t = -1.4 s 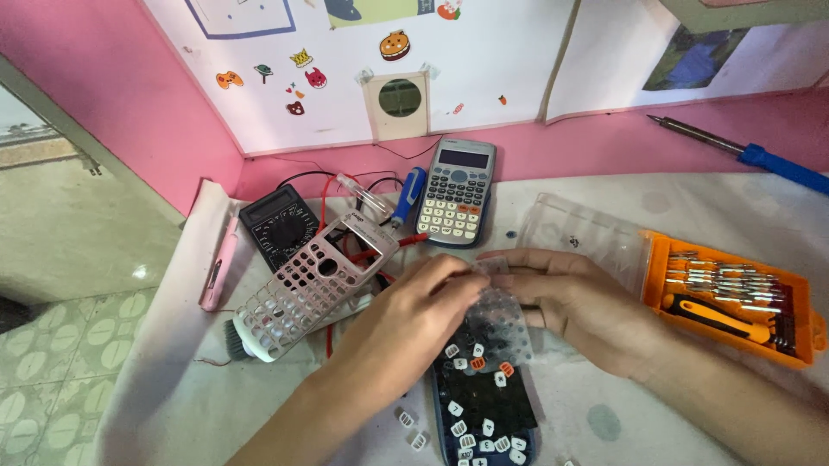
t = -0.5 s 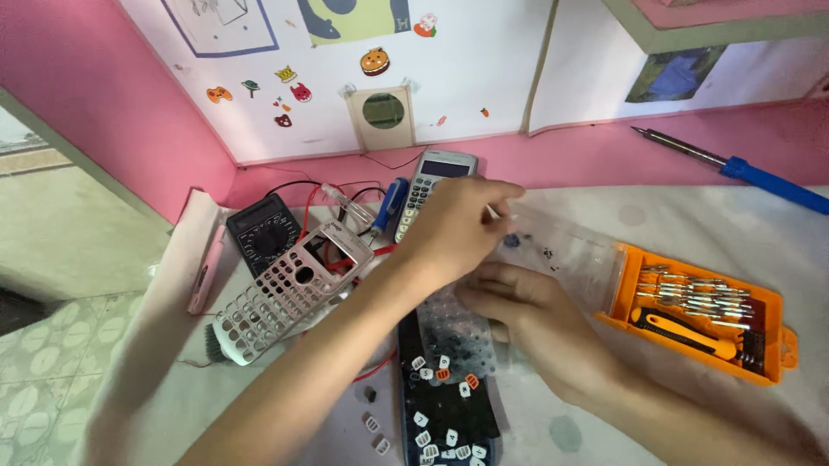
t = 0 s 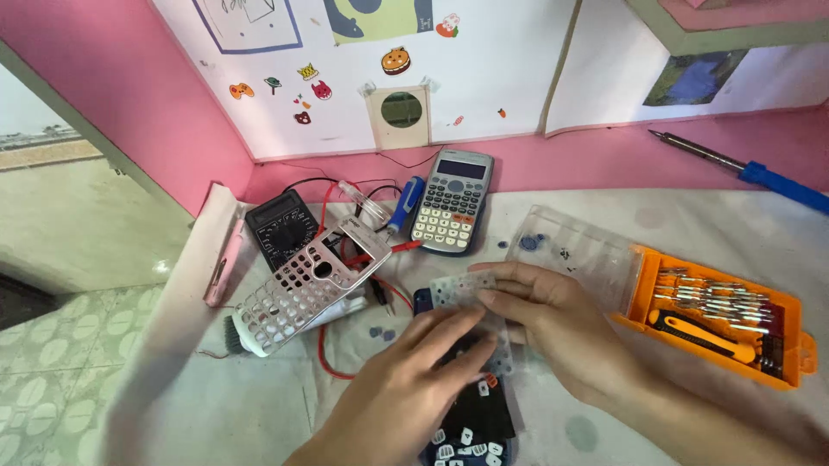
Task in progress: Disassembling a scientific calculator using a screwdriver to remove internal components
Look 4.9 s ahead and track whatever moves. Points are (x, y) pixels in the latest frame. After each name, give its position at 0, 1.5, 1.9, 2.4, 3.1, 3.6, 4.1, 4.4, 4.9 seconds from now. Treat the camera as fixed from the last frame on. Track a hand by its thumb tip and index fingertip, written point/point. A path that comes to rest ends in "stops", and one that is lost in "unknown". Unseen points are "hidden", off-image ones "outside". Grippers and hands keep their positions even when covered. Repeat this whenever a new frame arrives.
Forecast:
translucent rubber keypad membrane: (471, 315) (475, 339) stops
white calculator key: (460, 362) (460, 362) (460, 362) (462, 368) (482, 294) (519, 259) (548, 233) (539, 221) (539, 221)
left hand: (459, 372)/(490, 342) (533, 236)/(549, 238) (458, 342)/(469, 329) (457, 378)/(467, 366) (478, 307)/(474, 292) (489, 276)/(497, 251) (485, 254)/(501, 255) (519, 232)/(523, 229) (473, 368)/(480, 335)
right hand: (483, 296)/(468, 274) (592, 180)/(575, 167) (501, 353)/(480, 341) (485, 364)/(484, 370) (500, 286)/(468, 270) (512, 275)/(490, 259) (548, 237)/(545, 206) outside/(540, 452) outside

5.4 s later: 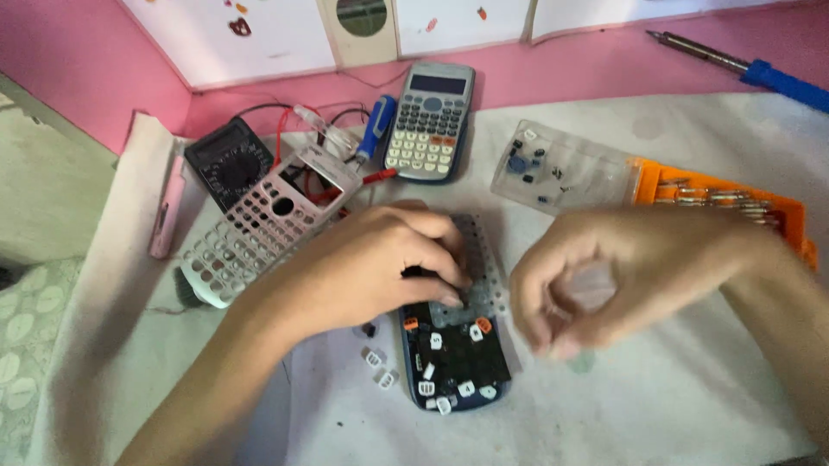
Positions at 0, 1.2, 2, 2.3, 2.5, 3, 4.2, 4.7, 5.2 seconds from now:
orange calculator key: (411, 324) (411, 324) (411, 324) (411, 324) (411, 324) (411, 324) (430, 300) (533, 159) hidden
left hand: (457, 302)/(460, 299) (477, 276)/(477, 235) (454, 290)/(471, 292) (465, 270)/(482, 274) (500, 184)/(503, 187) (397, 291)/(417, 257) (402, 291)/(406, 294) (519, 161)/(526, 165) (425, 332)/(440, 300)
right hand: (554, 363)/(552, 363) (506, 184)/(497, 175) (483, 337)/(471, 344) (491, 327)/(490, 337) (487, 341)/(493, 352) (514, 165)/(502, 162) (440, 327)/(434, 323) (552, 128)/(532, 124) (479, 391)/(450, 356)

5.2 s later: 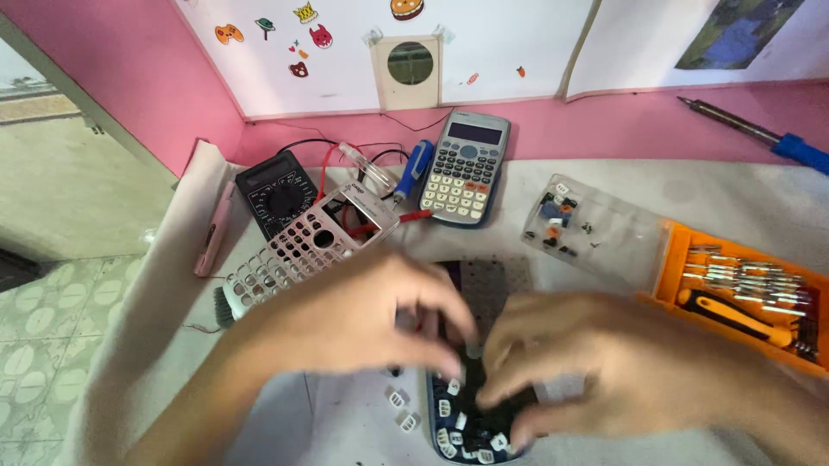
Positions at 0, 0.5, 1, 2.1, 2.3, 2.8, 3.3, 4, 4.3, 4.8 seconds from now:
left hand: (455, 380)/(471, 348) (450, 387)/(452, 377) (471, 274)/(470, 274) (464, 293)/(476, 283) (449, 406)/(472, 372) (438, 425)/(455, 405) (440, 409)/(447, 419) (509, 317)/(485, 288) (481, 390)/(483, 391) (429, 329)/(448, 321)
right hand: (509, 449)/(480, 408) (472, 437)/(468, 431) (480, 426)/(464, 422) (600, 160)/(553, 179) (611, 162)/(571, 159) (568, 326)/(551, 323) (562, 274)/(551, 270) (504, 282)/(498, 270) (544, 206)/(548, 195) (500, 346)/(474, 322)

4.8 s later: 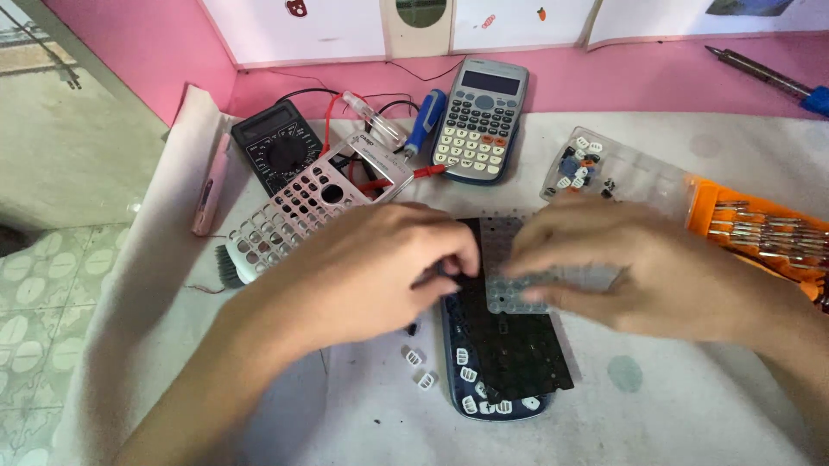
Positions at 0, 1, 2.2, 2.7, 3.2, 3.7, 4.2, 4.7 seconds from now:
left hand: (446, 287)/(467, 278) (415, 287)/(459, 292) (510, 226)/(526, 213) (415, 327)/(442, 342) (434, 314)/(469, 332) (487, 262)/(496, 251) (442, 286)/(475, 284) (428, 218)/(451, 218)
right hand: (524, 302)/(497, 277) (513, 264)/(498, 243) (539, 217)/(504, 228) (599, 134)/(573, 114) (525, 247)/(504, 229) (619, 129)/(556, 156) (500, 314)/(486, 269) (470, 359)/(459, 347)

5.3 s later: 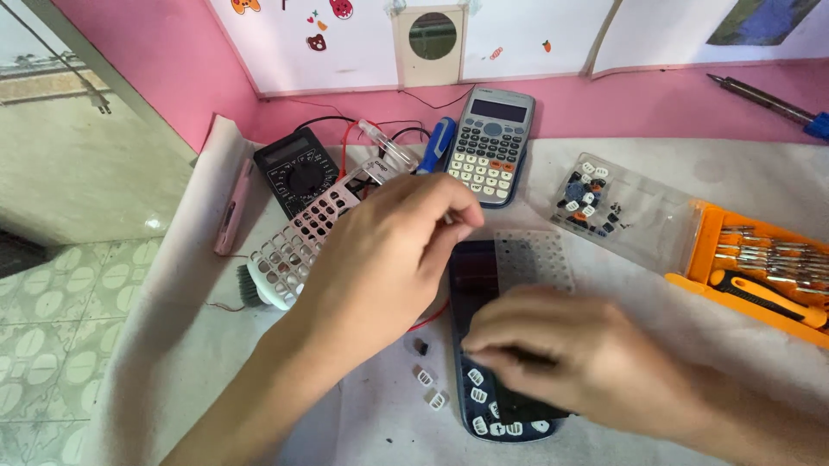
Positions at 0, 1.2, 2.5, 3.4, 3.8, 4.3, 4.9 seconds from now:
translucent rubber keypad membrane: (534, 272) (534, 272) (598, 257) (567, 197) stops
dark circuit board: (526, 396) (526, 396) (526, 396) (526, 396) (533, 353) (558, 315) (601, 259)
dark LCD display panel: (475, 269) (475, 269) (475, 269) (505, 267) (498, 254) (492, 221) (480, 215)
left hand: (462, 223)/(465, 223) (466, 260)/(484, 258) (495, 357)/(481, 299) (484, 278)/(487, 252) (479, 253)/(479, 248) (474, 229)/(472, 224) (488, 240)/(476, 205)
right hand: (478, 362)/(469, 349) (589, 168)/(561, 142) (617, 268)/(583, 221) (571, 205)/(569, 160) (528, 311)/(597, 353) (552, 283)/(544, 283) (573, 235)/(558, 220)

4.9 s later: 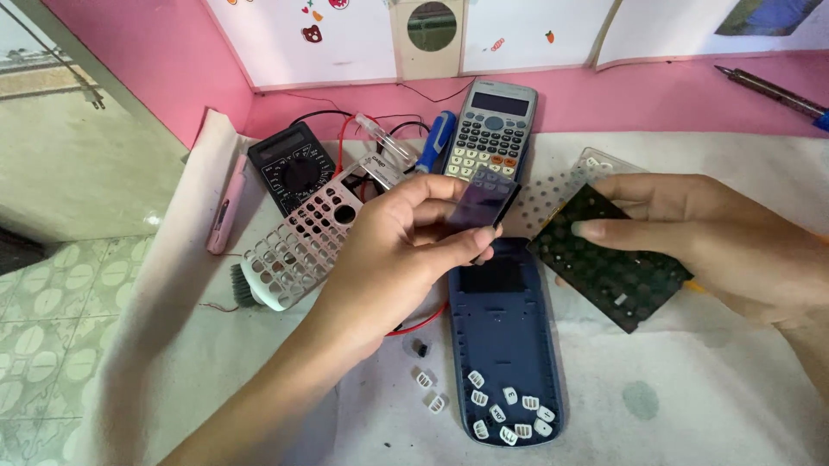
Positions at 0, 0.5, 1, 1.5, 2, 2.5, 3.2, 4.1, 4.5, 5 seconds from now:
dark circuit board: (610, 258) (616, 240) (611, 241) (610, 239) (607, 242) (642, 293) (612, 299) (611, 306) (614, 310) (618, 313)
dark LCD display panel: (482, 211) (495, 275) (497, 282) (513, 299) (509, 222) (485, 232) (494, 228) (530, 244) (530, 246) (523, 249)
left hand: (490, 237)/(478, 201) (511, 306)/(498, 259) (470, 311)/(492, 266) (470, 307)/(531, 269) (530, 238)/(509, 251) (497, 242)/(474, 238) (490, 230)/(493, 204) (526, 256)/(535, 224) stops
right hand: (578, 232)/(562, 217) (591, 209)/(566, 196) (589, 211)/(568, 189) (590, 212)/(567, 193) (588, 213)/(565, 195) (585, 272)/(595, 291) (571, 270)/(536, 245) (560, 274)/(526, 262) (563, 277)/(529, 264) (567, 278)/(528, 268)

